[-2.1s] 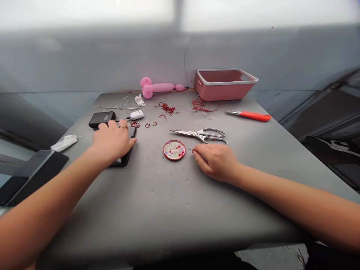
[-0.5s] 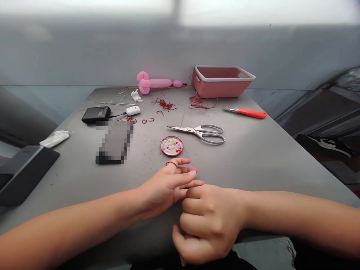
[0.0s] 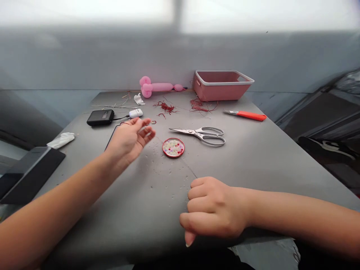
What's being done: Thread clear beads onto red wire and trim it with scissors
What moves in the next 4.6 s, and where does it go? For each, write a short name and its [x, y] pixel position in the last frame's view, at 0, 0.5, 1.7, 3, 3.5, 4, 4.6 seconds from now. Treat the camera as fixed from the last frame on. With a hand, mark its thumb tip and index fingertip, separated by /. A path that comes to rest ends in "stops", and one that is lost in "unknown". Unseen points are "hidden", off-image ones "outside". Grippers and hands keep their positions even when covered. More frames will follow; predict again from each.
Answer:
silver scissors: [200, 135] [200, 135] [200, 135] [200, 135] [199, 135] [209, 118] [195, 167]
long red wire: [180, 160] [154, 151] [219, 196] [150, 136] [148, 168] [140, 158] [148, 123]
left hand: [141, 121]/[140, 120] [100, 105]/[97, 100] [195, 170]/[197, 168] [92, 84]/[102, 76] [145, 122]/[148, 146] [134, 120]/[154, 136] [150, 128]/[156, 145]
right hand: [181, 246]/[193, 227] [209, 166]/[202, 182] [215, 117]/[210, 119] [184, 158]/[186, 165] [212, 137]/[208, 137] [205, 134]/[216, 133] [258, 192]/[212, 204]

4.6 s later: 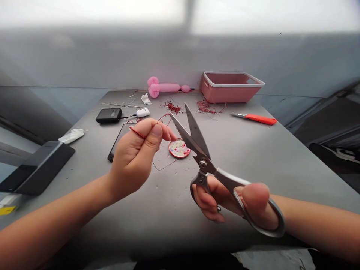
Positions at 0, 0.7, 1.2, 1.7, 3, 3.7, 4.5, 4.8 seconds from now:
silver scissors: [209, 168] [207, 170] [209, 154] [207, 155] hidden [227, 134] stops
long red wire: [160, 122] [172, 132] [159, 180] [154, 185] [157, 203] [177, 226] [164, 202] [162, 206]
left hand: [162, 127]/[168, 144] [173, 137]/[180, 148] [173, 133]/[174, 153] [176, 140]/[177, 157] [178, 155]/[180, 161] [194, 170]/[197, 179] [186, 160]/[188, 170] [188, 162]/[189, 174]
right hand: [277, 197]/[223, 207] [239, 196]/[224, 214] [203, 180]/[214, 165] [200, 166]/[222, 169] unknown

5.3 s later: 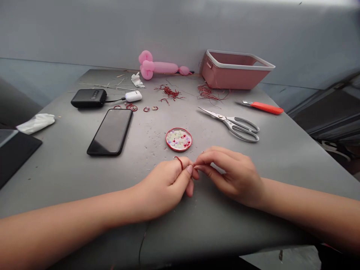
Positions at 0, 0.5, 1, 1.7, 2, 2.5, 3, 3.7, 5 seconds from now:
long red wire: [146, 229] [155, 222] [146, 224] [211, 182] [207, 177] [206, 172] [206, 172] [208, 175] [205, 190]
left hand: [194, 170]/[193, 187] [188, 158]/[189, 174] [187, 157]/[189, 171] [206, 187]/[200, 198] [200, 180]/[195, 189] [204, 175]/[192, 183] [205, 173]/[194, 182] [204, 176]/[196, 186] [189, 193]/[195, 201]
right hand: [201, 166]/[197, 170] [199, 169]/[191, 154] [199, 172]/[185, 154] [187, 143]/[178, 126] [182, 154]/[175, 121] [183, 156]/[177, 123] [184, 153]/[176, 124] [193, 141]/[185, 138] [180, 141]/[177, 149]

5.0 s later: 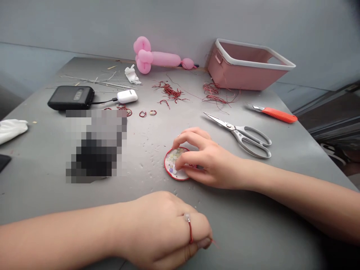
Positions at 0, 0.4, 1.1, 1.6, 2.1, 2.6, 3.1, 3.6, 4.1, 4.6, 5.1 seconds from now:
red-rimmed dish of beads: [177, 164] [177, 164] [177, 164] [177, 164] [177, 164] [177, 164] [177, 164] [177, 164] [177, 164] [177, 164] [193, 117]
long red wire: [214, 241] [212, 231] [211, 228] [210, 227] [212, 229] [211, 227] [212, 227] [212, 228] [203, 202] [200, 200] [206, 216]
left hand: [195, 244]/[202, 257] [195, 236]/[200, 245] [195, 233]/[198, 244] [195, 232]/[198, 244] [193, 232]/[199, 245] [196, 232]/[197, 242] [196, 231]/[200, 245] [195, 230]/[201, 246] [190, 203]/[193, 215] [192, 202]/[202, 206] [191, 217]/[202, 230]
right hand: [182, 164]/[179, 171] [185, 162]/[181, 166] [182, 161]/[180, 165] [181, 162]/[181, 165] [199, 134]/[198, 139] [179, 173]/[178, 177] [176, 175]/[177, 180] [199, 141]/[197, 144] [210, 123]/[204, 130] [195, 179]/[184, 143] [190, 131]/[198, 109]

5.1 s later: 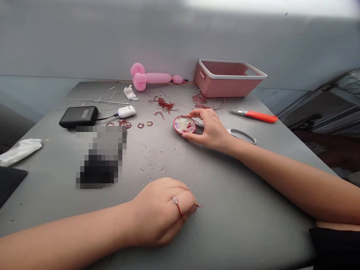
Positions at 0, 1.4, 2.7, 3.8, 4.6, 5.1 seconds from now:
red-rimmed dish of beads: [184, 125] [181, 135] stops
long red wire: [198, 206] [156, 198] [148, 207] [124, 214] [100, 235] [121, 228]
left hand: [186, 208]/[196, 217] [175, 153]/[171, 145] [175, 157]/[169, 154] [183, 172]/[180, 169] [179, 177]/[179, 180] [182, 178]/[177, 179]
right hand: [184, 137]/[188, 118] [177, 149]/[178, 150] [186, 156]/[187, 159] [186, 167]/[185, 170] [186, 172]/[183, 178] [190, 166]/[189, 174]

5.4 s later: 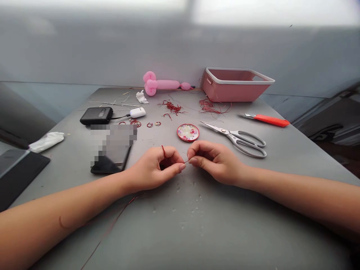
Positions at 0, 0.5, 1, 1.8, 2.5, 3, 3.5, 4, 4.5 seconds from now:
long red wire: [124, 210] [123, 211] [124, 211] [121, 213] [103, 219] [101, 220] [97, 227] [102, 224] [115, 214]
left hand: [185, 169]/[179, 171] [184, 163]/[178, 166] [182, 165]/[177, 168] [182, 166]/[176, 171] [183, 167]/[176, 170] [182, 166]/[177, 169] [182, 166]/[178, 170] [183, 167]/[181, 172] [182, 163]/[181, 163]
right hand: [191, 160]/[191, 162] [188, 157]/[190, 154] [191, 158]/[190, 141] [193, 160]/[187, 142] [193, 159]/[186, 137] [192, 159]/[189, 131] [192, 159]/[190, 131] [192, 163]/[182, 141] [196, 164]/[187, 153]

